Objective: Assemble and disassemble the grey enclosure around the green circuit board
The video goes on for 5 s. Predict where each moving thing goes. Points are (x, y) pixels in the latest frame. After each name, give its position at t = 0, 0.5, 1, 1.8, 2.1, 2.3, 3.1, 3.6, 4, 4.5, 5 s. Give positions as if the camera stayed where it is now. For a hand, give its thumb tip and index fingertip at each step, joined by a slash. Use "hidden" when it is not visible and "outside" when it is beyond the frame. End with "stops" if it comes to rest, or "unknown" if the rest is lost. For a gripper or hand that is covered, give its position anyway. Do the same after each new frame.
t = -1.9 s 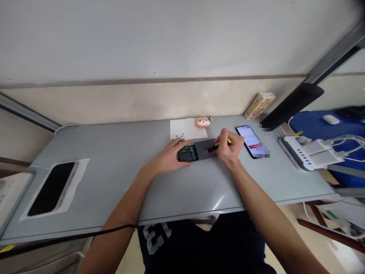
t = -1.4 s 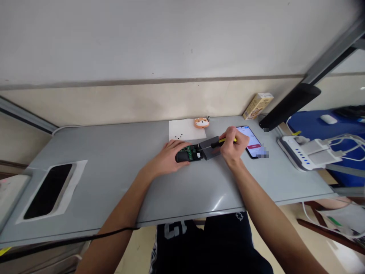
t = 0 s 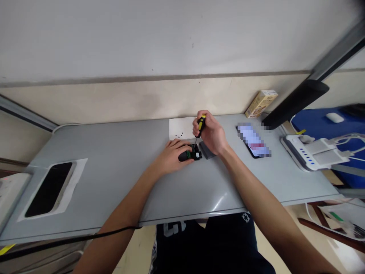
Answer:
right hand: (208, 111)/(201, 119) (213, 112)/(204, 120) (216, 112)/(205, 120) (212, 115)/(207, 123) (209, 116)/(206, 123) (211, 115)/(207, 123) (210, 116)/(206, 124) stops

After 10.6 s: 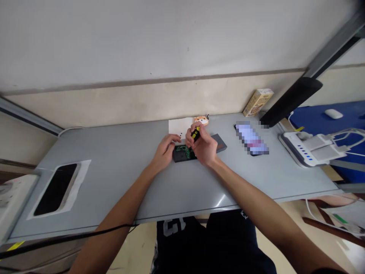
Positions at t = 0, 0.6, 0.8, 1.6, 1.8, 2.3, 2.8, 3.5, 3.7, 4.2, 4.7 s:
yellow and black screwdriver: (195, 135) (205, 129) (207, 127) (226, 118) (229, 118) (234, 115) (215, 134) (210, 132) (211, 133) (211, 133) (211, 136)
green circuit board: (188, 152) (191, 151) (191, 151) (191, 151) (191, 151) (189, 149) (201, 171) (198, 169) stops
left hand: (174, 143)/(181, 143) (185, 154)/(185, 154) (184, 151)/(183, 153) (194, 129)/(190, 131) (194, 141)/(192, 136) (193, 155)/(192, 140) (206, 180)/(208, 160) (169, 141)/(171, 140) (167, 139)/(171, 139) (167, 140)/(171, 141) (176, 146)/(179, 146)
right hand: (201, 124)/(195, 133) (212, 116)/(206, 125) (216, 115)/(209, 123) (238, 105)/(228, 114) (243, 102)/(233, 112) (244, 99)/(237, 110) (207, 141)/(205, 132) (203, 132)/(202, 131) (201, 132)/(201, 133) (202, 130)/(202, 134) (204, 140)/(202, 137)

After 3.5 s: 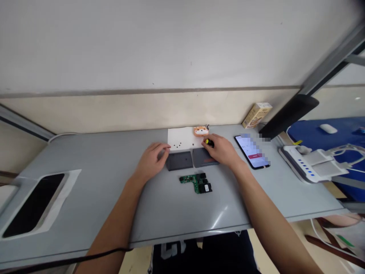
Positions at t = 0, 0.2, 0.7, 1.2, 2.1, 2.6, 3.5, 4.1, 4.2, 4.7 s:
left hand: (168, 151)/(171, 150) (166, 149)/(171, 149) (166, 150)/(170, 151) (175, 157)/(178, 156) (206, 188)/(208, 181) (177, 154)/(180, 155) (170, 152)/(173, 152) (172, 154)/(174, 155) (172, 154)/(173, 154) (170, 151)/(173, 150)
right hand: (204, 143)/(202, 142) (202, 143)/(202, 144) (203, 141)/(203, 144) (205, 152)/(203, 148) (202, 145)/(197, 145) (202, 145)/(198, 145) (201, 145)/(198, 144) (202, 145)/(198, 144) (202, 145)/(199, 144) (206, 141)/(203, 139)

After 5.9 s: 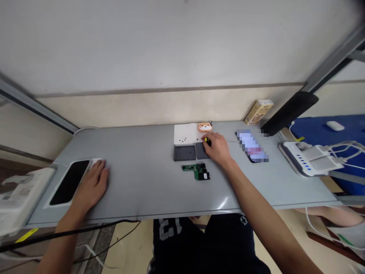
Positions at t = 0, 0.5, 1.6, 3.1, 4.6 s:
left hand: (108, 169)/(107, 160) (99, 173)/(101, 163) (174, 147)/(178, 145) (174, 147)/(177, 144) (172, 145)/(175, 144)

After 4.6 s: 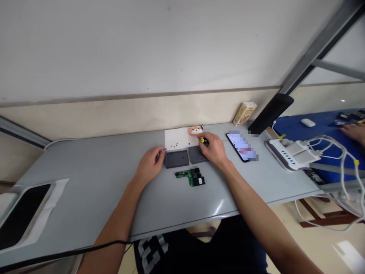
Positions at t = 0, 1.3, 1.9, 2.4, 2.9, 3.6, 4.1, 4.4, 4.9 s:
yellow and black screwdriver: (205, 142) (206, 146) (204, 147) (203, 146) (204, 146) (204, 146) (212, 169) (206, 183) (205, 182)
left hand: (164, 152)/(166, 151) (164, 154)/(167, 151) (166, 156)/(167, 151) (166, 156)/(168, 152) (164, 155)/(168, 154) (165, 156)/(168, 152) (168, 169)/(166, 149) stops
right hand: (201, 141)/(197, 138) (201, 145)/(198, 143) (199, 145)/(197, 145) (199, 145)/(197, 145) (199, 145)/(197, 145) (201, 144)/(197, 144) (204, 166)/(199, 164) (195, 190)/(193, 179) (196, 189)/(193, 178)

